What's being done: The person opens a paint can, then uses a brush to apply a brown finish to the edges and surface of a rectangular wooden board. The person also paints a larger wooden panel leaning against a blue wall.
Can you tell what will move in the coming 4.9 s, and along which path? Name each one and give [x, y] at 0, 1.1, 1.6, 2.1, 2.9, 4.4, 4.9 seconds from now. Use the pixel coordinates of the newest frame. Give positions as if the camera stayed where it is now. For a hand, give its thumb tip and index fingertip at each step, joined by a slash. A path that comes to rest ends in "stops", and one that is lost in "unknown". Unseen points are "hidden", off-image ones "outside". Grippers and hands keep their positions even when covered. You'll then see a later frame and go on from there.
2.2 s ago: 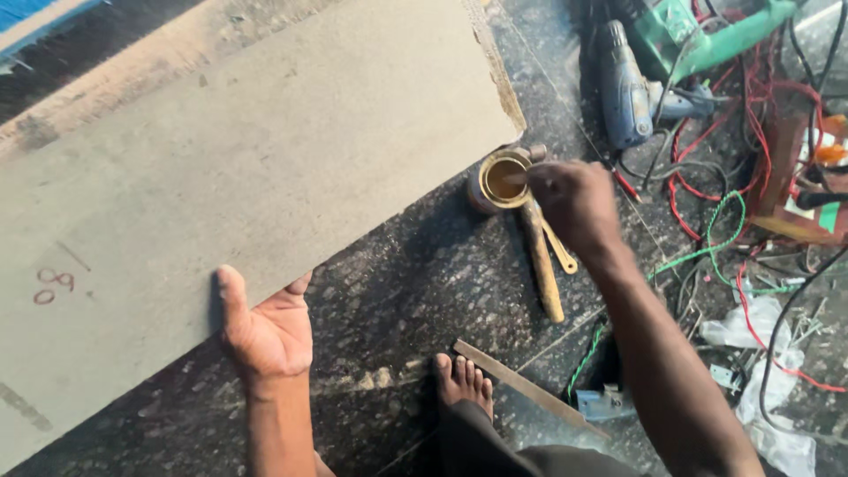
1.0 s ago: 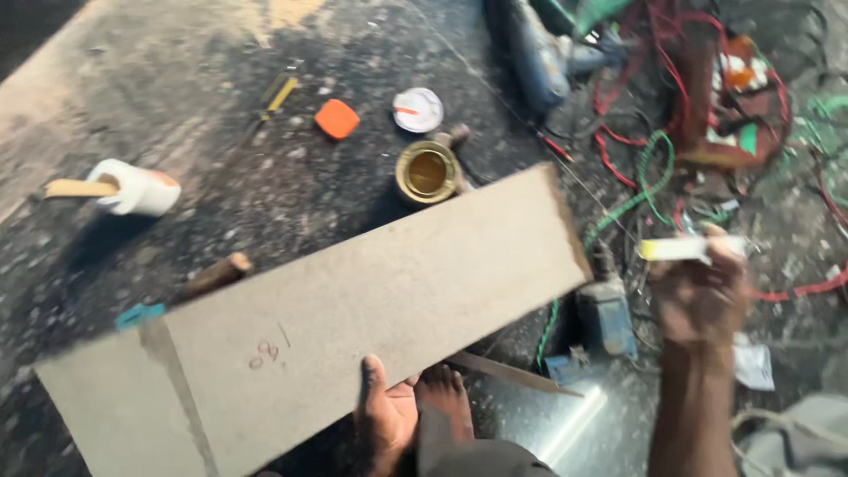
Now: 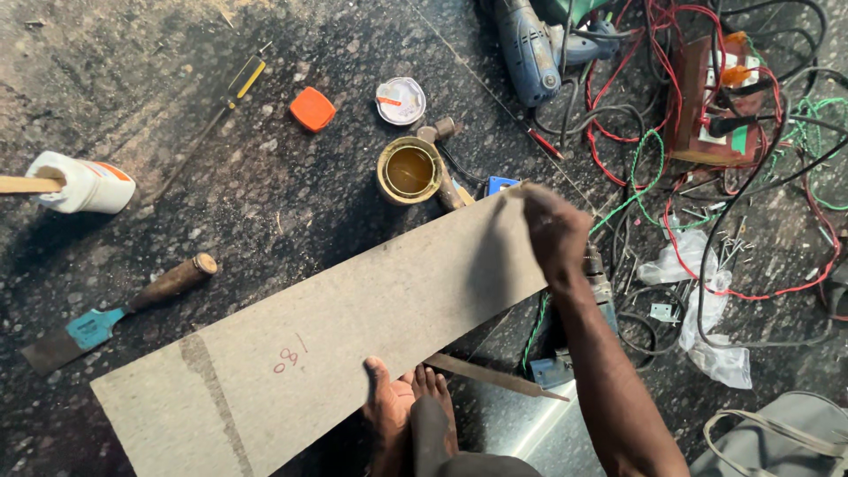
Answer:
beige rectangular laminate board: [338, 329] [355, 330] [361, 327] [368, 324] [403, 283] [494, 258] [487, 247]
thin grey spreader strip: [533, 196] [451, 238] [455, 248] [499, 233] [581, 249] [748, 229] [597, 181]
left hand: [363, 365]/[432, 367] [377, 357]/[436, 363] [380, 352]/[431, 353] [383, 345]/[425, 352] [384, 337]/[402, 315] [295, 376]/[306, 362] [372, 386]/[381, 373]
right hand: [535, 194]/[528, 186] [473, 233]/[471, 224] [456, 237]/[457, 229] [481, 226]/[479, 222] [572, 247]/[563, 245] [752, 239]/[744, 249] [593, 181]/[590, 174]

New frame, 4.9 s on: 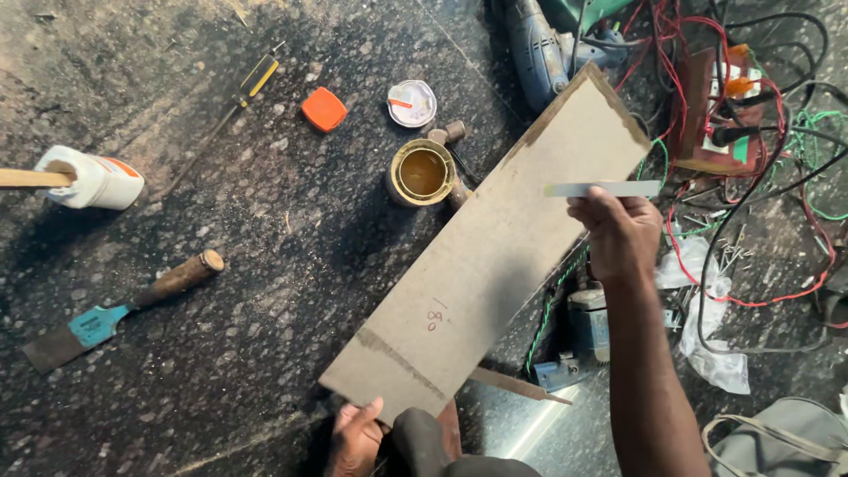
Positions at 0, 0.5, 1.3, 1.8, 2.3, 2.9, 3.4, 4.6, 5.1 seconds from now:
beige rectangular laminate board: [490, 252] [495, 246] [499, 246] [500, 244] [499, 239] [499, 239] [495, 241] [507, 240] [514, 233]
thin grey spreader strip: [603, 189] [561, 149] [528, 189] [509, 229] [437, 159] [505, 132] [580, 128] [516, 191] [518, 199]
left hand: [374, 390]/[382, 376] [384, 370]/[379, 351] [388, 365]/[387, 346] [391, 363]/[390, 343] [390, 356]/[396, 339] [387, 350]/[390, 334] [390, 352]/[385, 326] [402, 351]/[401, 330] [410, 348]/[410, 327]
right hand: [600, 189]/[596, 183] [548, 149]/[544, 139] [520, 184]/[521, 167] [493, 217]/[490, 208] [439, 165]/[432, 157] [516, 134]/[513, 138] [574, 138]/[576, 127] [513, 187]/[514, 177] [506, 206]/[504, 191]

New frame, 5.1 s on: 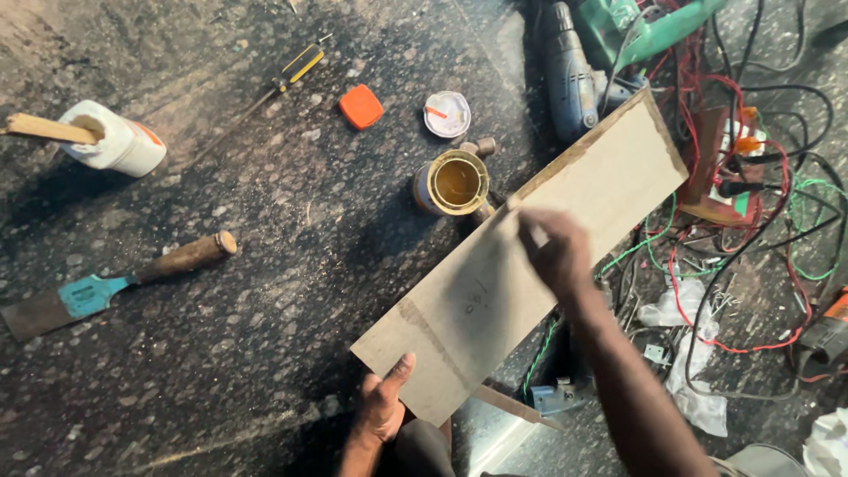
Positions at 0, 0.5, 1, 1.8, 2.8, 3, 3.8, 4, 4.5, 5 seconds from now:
beige rectangular laminate board: [522, 258] [527, 253] [528, 251] [536, 248] [548, 247] [546, 249] [544, 246] [546, 247] [551, 245] [561, 245]
thin grey spreader strip: [533, 225] [501, 175] [540, 153] [582, 197] [484, 268] [523, 274] [542, 196] [486, 165] [552, 145] [535, 254]
left hand: [408, 360]/[407, 339] [415, 354]/[410, 330] [412, 353]/[412, 327] [427, 341]/[434, 327] [430, 365]/[449, 337] [434, 365]/[447, 338] [442, 368]/[442, 327] [439, 373]/[445, 328] [438, 363]/[446, 329] [457, 367]/[464, 336]
right hand: [520, 231]/[521, 216] [492, 184]/[488, 169] [545, 156]/[542, 162] [556, 195]/[553, 185] [501, 270]/[492, 246] [514, 255]/[515, 239] [531, 212]/[524, 201] [481, 176]/[473, 166] [571, 144]/[568, 150] [521, 261]/[521, 244]

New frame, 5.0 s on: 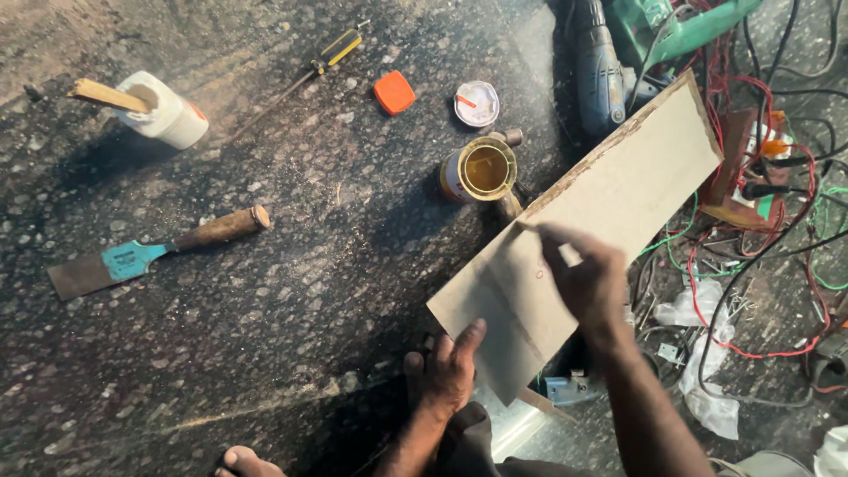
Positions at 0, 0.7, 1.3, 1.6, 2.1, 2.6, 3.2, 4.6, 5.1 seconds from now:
beige rectangular laminate board: [580, 238] [585, 237] [586, 229] [590, 226] [590, 227] [589, 225] [589, 227] [315, 115] [437, 63]
thin grey spreader strip: [556, 244] [540, 265] [472, 338] [484, 307] [422, 345] [490, 323] [426, 354] [535, 189] [596, 278]
left hand: [471, 353]/[480, 324] [477, 354]/[485, 328] [482, 346]/[480, 319] [479, 343]/[484, 319] [463, 353]/[467, 330] [478, 351]/[475, 325] [483, 343]/[472, 319] [169, 321]/[122, 272] [238, 174]/[218, 125]
right hand: [542, 250]/[543, 233] [519, 257]/[518, 242] [484, 318]/[482, 304] [478, 314]/[477, 293] [443, 363]/[435, 325] [475, 318]/[470, 294] [460, 348]/[446, 314] [547, 196]/[514, 165] [599, 279]/[594, 272]

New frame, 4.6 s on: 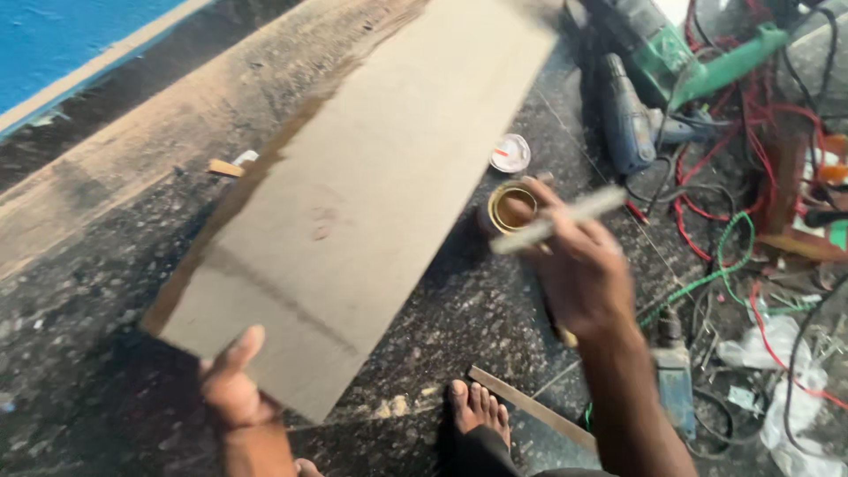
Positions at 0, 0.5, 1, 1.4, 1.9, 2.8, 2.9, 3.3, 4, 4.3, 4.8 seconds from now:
beige rectangular laminate board: [371, 172] [469, 122] [496, 99] [486, 114] [461, 142] [431, 174] stops
thin grey spreader strip: [558, 221] [641, 308] [531, 221] [558, 191] [731, 167] [701, 123] [704, 122] [700, 129] [648, 174] [640, 165] [660, 143]
left hand: [257, 339]/[226, 301] [312, 221]/[299, 186] [339, 147]/[344, 130] [337, 166]/[353, 157] [335, 205]/[321, 177] [300, 223]/[296, 197] [299, 222]/[296, 196] [300, 227]/[297, 204] [300, 230]/[296, 205] [300, 232]/[298, 206] [310, 226]/[301, 201]
right hand: [567, 227]/[539, 201] [644, 309]/[638, 303] [524, 224]/[520, 212] [557, 201]/[546, 202] [734, 171]/[730, 168] [698, 125]/[693, 120] [705, 124]/[700, 117] [696, 130]/[696, 124] [648, 168]/[650, 165] [635, 171]/[635, 165] [662, 148]/[662, 138]

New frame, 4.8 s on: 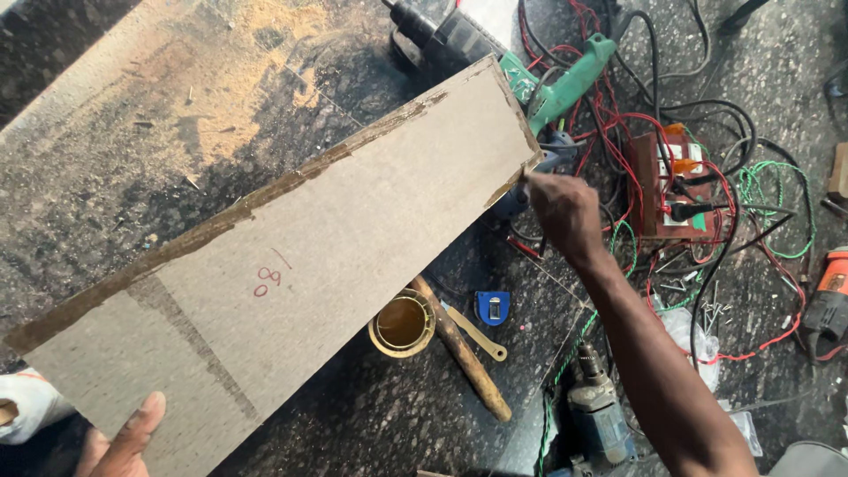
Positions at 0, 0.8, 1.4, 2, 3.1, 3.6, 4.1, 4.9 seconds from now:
beige rectangular laminate board: [307, 254] [311, 252] [327, 256] [335, 254] [341, 267] [345, 268] [351, 273] [361, 276]
thin grey spreader strip: [533, 176] [509, 216] [492, 244] [501, 320] [566, 221] [532, 195] [536, 249] [477, 294]
left hand: [154, 400]/[136, 356] [155, 410]/[135, 363] [168, 416]/[147, 380] [181, 410]/[174, 369] [196, 437]/[180, 387] [207, 440]/[193, 389] [212, 448]/[203, 397] [239, 458]/[232, 402]
right hand: [537, 183]/[533, 170] [494, 223]/[490, 220] [503, 254]/[501, 241] [493, 333]/[480, 312] [572, 227]/[565, 225] [531, 206]/[527, 206] [535, 251]/[527, 243] [470, 310]/[461, 295]

